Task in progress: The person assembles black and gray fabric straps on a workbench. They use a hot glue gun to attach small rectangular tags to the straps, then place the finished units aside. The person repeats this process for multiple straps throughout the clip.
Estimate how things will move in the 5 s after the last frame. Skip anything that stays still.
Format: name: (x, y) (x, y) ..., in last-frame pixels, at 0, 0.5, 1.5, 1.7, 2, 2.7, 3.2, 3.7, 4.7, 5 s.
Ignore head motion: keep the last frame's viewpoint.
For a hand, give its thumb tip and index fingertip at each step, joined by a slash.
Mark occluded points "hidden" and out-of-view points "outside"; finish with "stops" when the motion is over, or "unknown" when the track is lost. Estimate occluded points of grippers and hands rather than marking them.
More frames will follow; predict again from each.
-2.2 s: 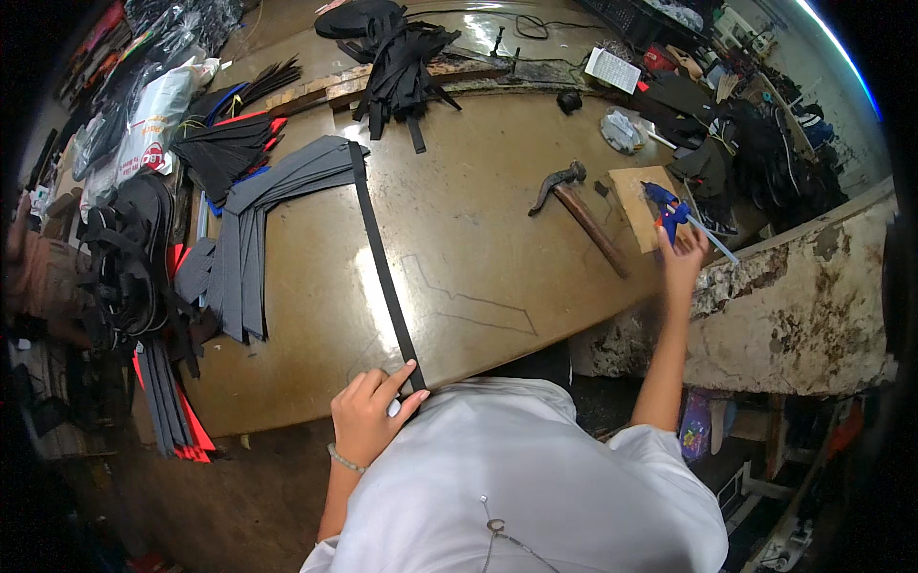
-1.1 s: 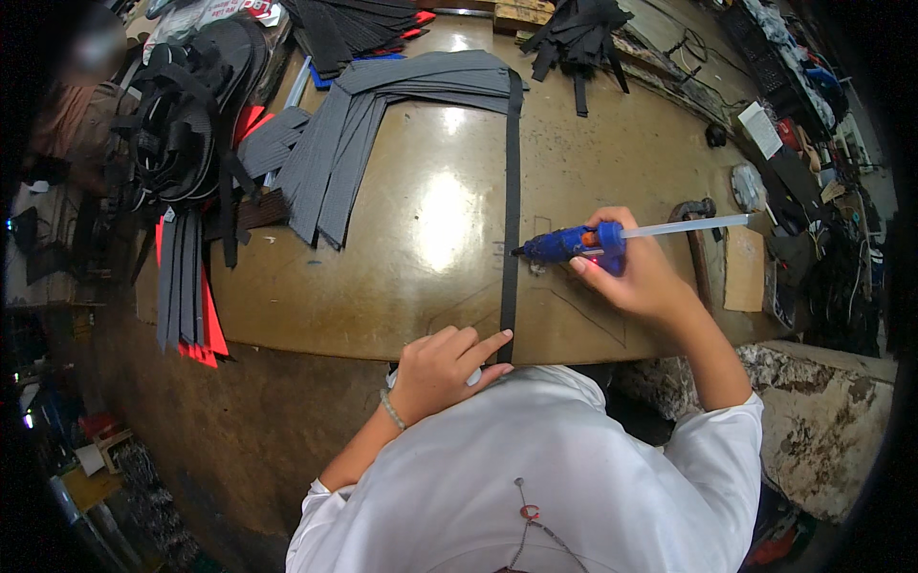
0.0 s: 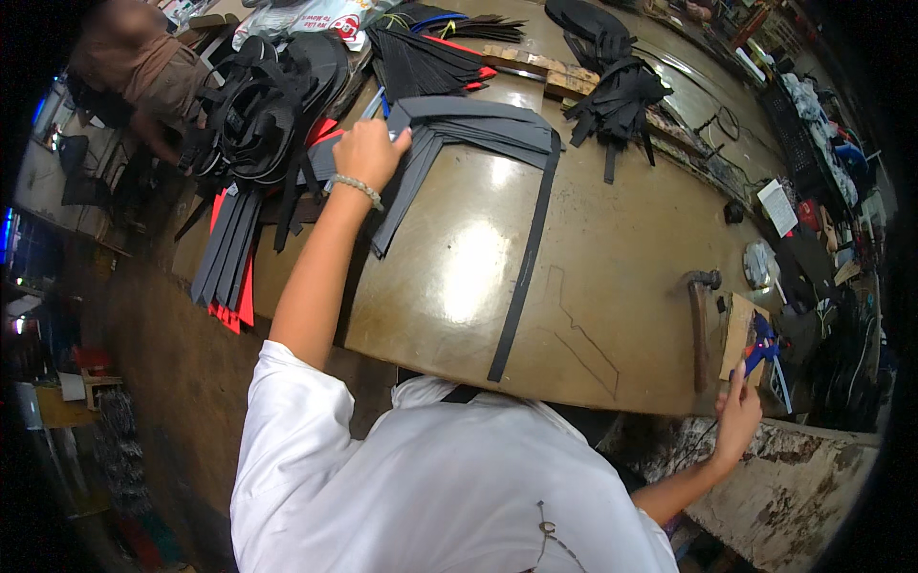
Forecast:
blue hot glue gun: (762, 341) (759, 342) (759, 342) (759, 342) (759, 342) (759, 342) (762, 344) (672, 293) (586, 341) (757, 353)
gray V-shaped strap: (406, 109) (591, 208) (527, 271) (530, 274) (529, 280) (525, 280) (537, 280) stops
bunch of white printed labels: (473, 317) (495, 238) (461, 391) (463, 395) (466, 393) (479, 388) (503, 301) (495, 306) (489, 307) (485, 306)
left hand: (413, 133)/(379, 136) (523, 234)/(511, 185) (490, 392)/(496, 375) (492, 395)/(496, 379) (494, 394)/(496, 378) (506, 397)/(500, 377) (511, 294)/(520, 274) (513, 294)/(522, 277) (507, 293)/(515, 275) (505, 292)/(515, 274)
right hand: (736, 366)/(733, 385) (588, 236)/(603, 198) (546, 282)/(550, 270) (548, 286)/(549, 271) (549, 290)/(549, 273) (546, 302)/(539, 269) (736, 336)/(749, 351) (677, 314)/(689, 295) (589, 349)/(603, 327) (759, 344)/(755, 362)

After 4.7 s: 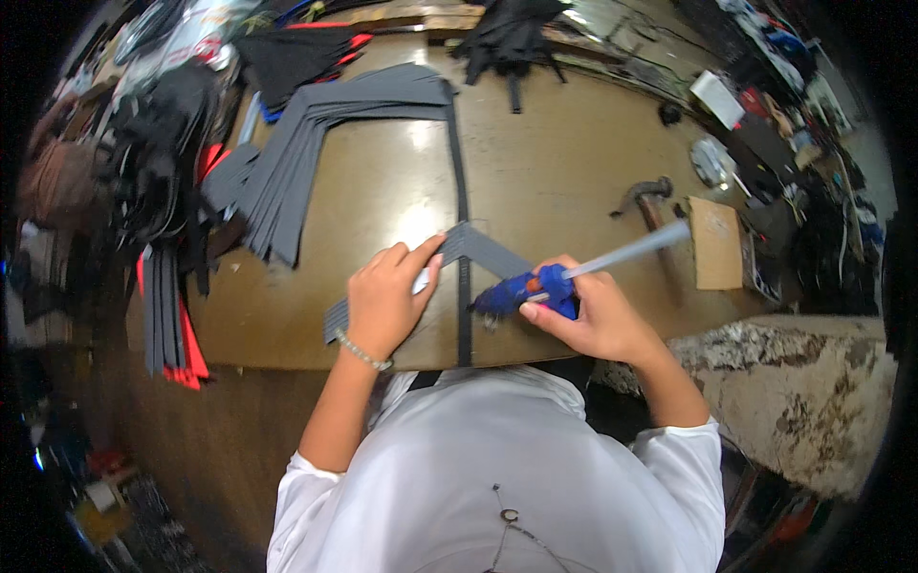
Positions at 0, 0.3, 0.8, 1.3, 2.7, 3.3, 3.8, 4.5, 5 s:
blue hot glue gun: (534, 291) (735, 253) stops
bunch of small black tags: hidden hidden hidden hidden hidden (782, 288) (645, 226) (583, 151) (590, 150)
right hand: (538, 300)/(548, 271) (732, 245)/(732, 264) (724, 176)/(727, 173) (762, 259)/(761, 260) (741, 237)/(741, 257) (788, 270)/(772, 277) (649, 221)/(647, 230) (591, 135)/(582, 118) (577, 192)/(567, 176)

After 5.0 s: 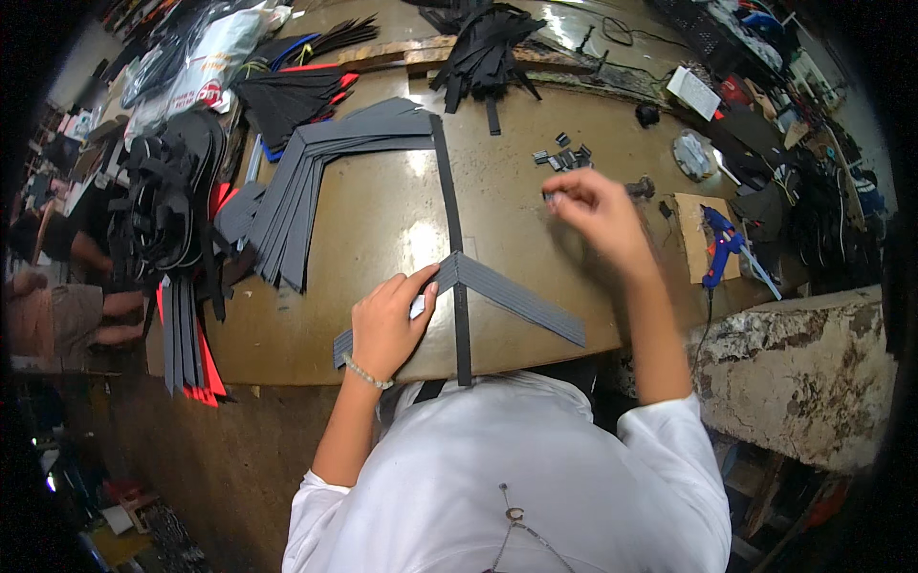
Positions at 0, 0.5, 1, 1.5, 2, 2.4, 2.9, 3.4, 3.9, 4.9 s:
long black strap: (456, 244) (456, 244) (456, 244) (458, 250) (461, 250) (462, 261) (454, 227) (460, 223) stops
small black tag: (548, 196) (469, 269) (467, 271) (471, 271) (472, 271) (476, 273) stops
bunch of white printed labels: (417, 305) (422, 312) (418, 360) (440, 328) (437, 308) (427, 294) (421, 290) (436, 303) stops
left hand: (433, 289)/(432, 273) (437, 295)/(436, 278) (443, 349)/(440, 326) (461, 327)/(452, 308) (453, 306)/(451, 292) (458, 289)/(443, 283) (454, 288)/(431, 269) (453, 290)/(453, 259) (448, 287)/(453, 253) (446, 288)/(447, 251)
right hand: (557, 203)/(546, 189) (479, 280)/(464, 241) (481, 275)/(476, 247) (476, 278)/(476, 254) (473, 276)/(473, 255) (471, 278)/(467, 263) (446, 257)/(453, 247) (463, 270)/(470, 253) (489, 298)/(473, 284) (487, 302)/(472, 283)

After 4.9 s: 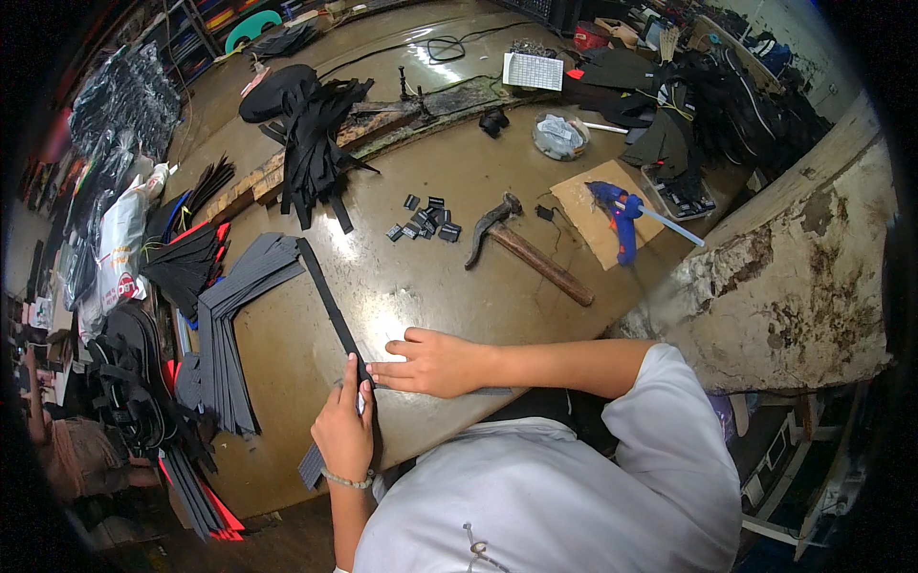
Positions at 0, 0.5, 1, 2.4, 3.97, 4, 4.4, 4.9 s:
wooden-handled hammer: (529, 255) (529, 255) (529, 255) (529, 255) (480, 290) (492, 274) (521, 265) (517, 271)
bunch of white printed labels: (360, 403) (361, 403) (363, 399) (373, 389) (209, 483) (211, 482) (245, 467) (297, 441)
stack of dark gray straps: (186, 496) (186, 496) (186, 496) (186, 496) (186, 496) (186, 496) (174, 467) (165, 465)
left hand: (366, 387)/(352, 356) (366, 387)/(351, 356) (370, 383)/(357, 357) (377, 377)/(362, 350) (219, 458)/(191, 468) (216, 465)/(184, 478) (197, 486)/(191, 499) (189, 483)/(169, 493)
right hand: (406, 384)/(386, 374) (406, 383)/(388, 374) (415, 373)/(383, 367) (428, 367)/(387, 368) (482, 310)/(496, 303) (492, 300)/(507, 292) (522, 269)/(543, 260) (519, 275)/(538, 266)

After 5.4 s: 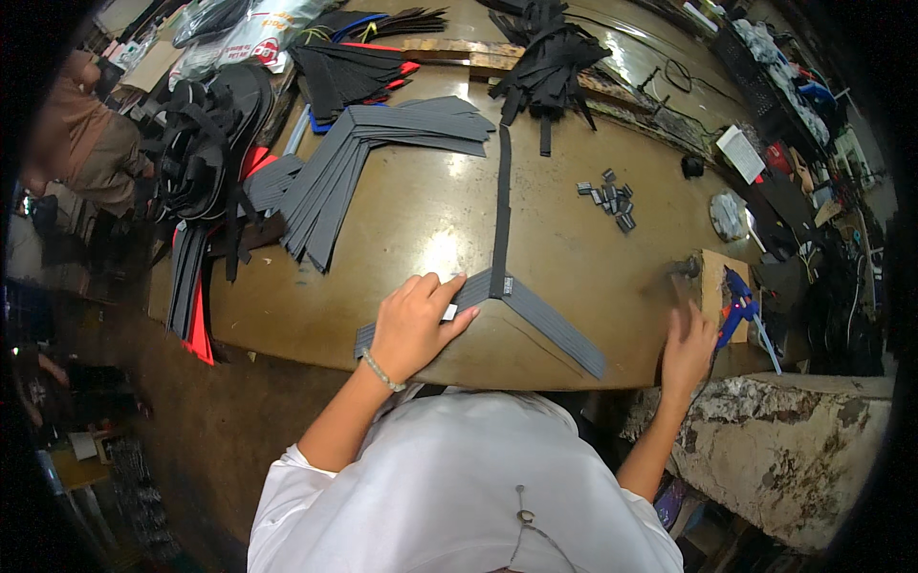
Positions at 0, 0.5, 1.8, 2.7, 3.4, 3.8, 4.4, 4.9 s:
blue hot glue gun: (739, 302) (739, 302) (739, 302) (738, 300) (567, 258) (556, 301) (753, 318) (753, 324)
long black strap: (502, 222) (501, 206) (487, 313) (496, 322) (497, 261) stops
gray V-shaped strap: (498, 285) (467, 253) (478, 287) (488, 289) (500, 279) stops
bunch of white printed labels: (450, 311) (472, 324) (452, 288) (467, 301) (467, 314) (463, 312) (460, 326) (454, 353)
left hand: (468, 309)/(460, 284) (497, 300)/(484, 322) (463, 287)/(464, 263) (471, 296)/(479, 275) (484, 301)/(484, 288) (478, 299)/(481, 288) outside (382, 251)/(415, 293)
right hand: (678, 309)/(697, 303) (495, 240)/(480, 242) (489, 297)/(482, 276) (728, 318)/(743, 332) (559, 276)/(583, 240) (549, 321)/(566, 284) (739, 327)/(743, 344) (538, 351)/(530, 324)

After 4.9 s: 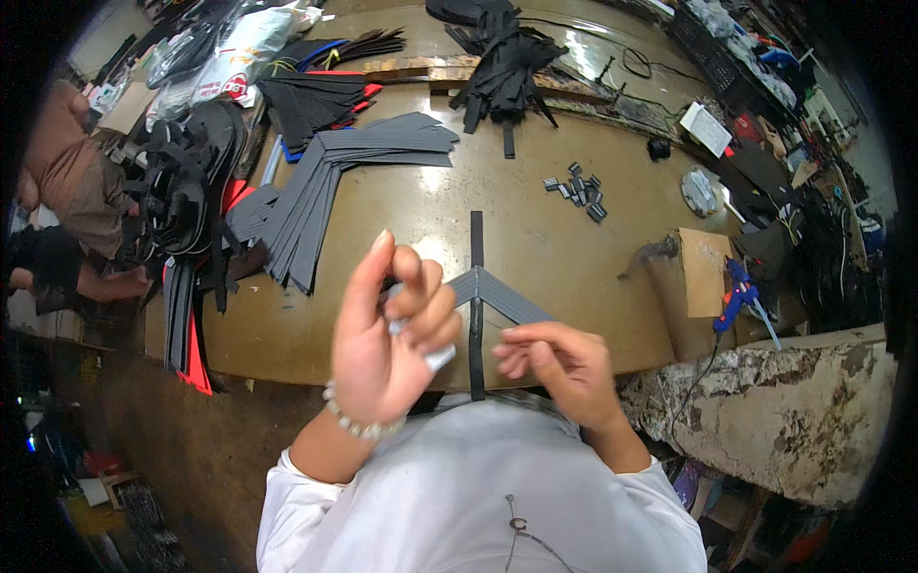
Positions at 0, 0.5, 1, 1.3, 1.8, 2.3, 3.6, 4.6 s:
bunch of white printed labels: (427, 348) (406, 307) (411, 311) (409, 323) (426, 306) (412, 281) (440, 321) (432, 323)
single white printed label: hidden hidden (445, 304) (440, 298) (466, 313) (450, 313) (487, 303) (472, 313)
left hand: (351, 259)/(384, 294) (362, 274)/(396, 250) (391, 279)/(417, 262) (434, 305)/(449, 304) (455, 305)/(448, 296) (422, 265)/(432, 254) (477, 309)/(474, 306) (468, 315)/(468, 308)
right hand: (520, 345)/(509, 319) (439, 314)/(433, 311) (465, 293)/(457, 290) (460, 305)/(456, 300) (478, 324)/(474, 311) (469, 329)/(464, 320) (496, 309)/(491, 291) (481, 310)/(476, 304)

